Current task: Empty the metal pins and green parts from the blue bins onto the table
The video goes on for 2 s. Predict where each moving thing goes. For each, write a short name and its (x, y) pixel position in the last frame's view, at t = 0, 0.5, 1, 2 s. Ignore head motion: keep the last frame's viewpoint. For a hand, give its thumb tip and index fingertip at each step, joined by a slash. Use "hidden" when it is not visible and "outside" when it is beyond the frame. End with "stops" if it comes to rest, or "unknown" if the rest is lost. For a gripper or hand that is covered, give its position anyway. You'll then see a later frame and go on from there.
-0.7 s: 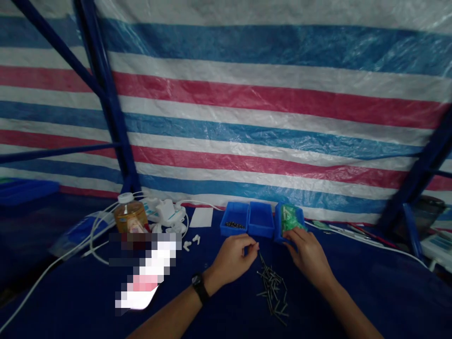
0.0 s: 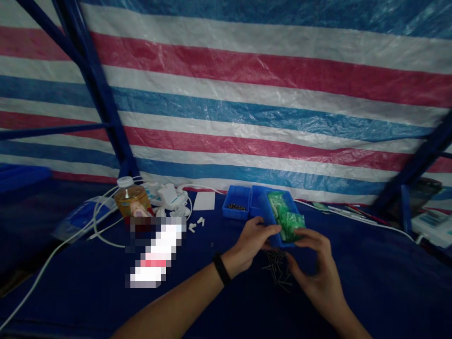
blue plastic bin: (281, 218) (349, 232) (302, 200) (292, 187)
bunch of green parts in small bags: (285, 217) (302, 222) (315, 227) (311, 249)
left hand: (282, 227)/(276, 224) (329, 255)/(324, 233) (305, 222)/(294, 211) (290, 187)/(283, 176)
right hand: (290, 253)/(298, 244) (353, 233)/(343, 231) (331, 222)/(331, 220) (302, 226)/(297, 219)

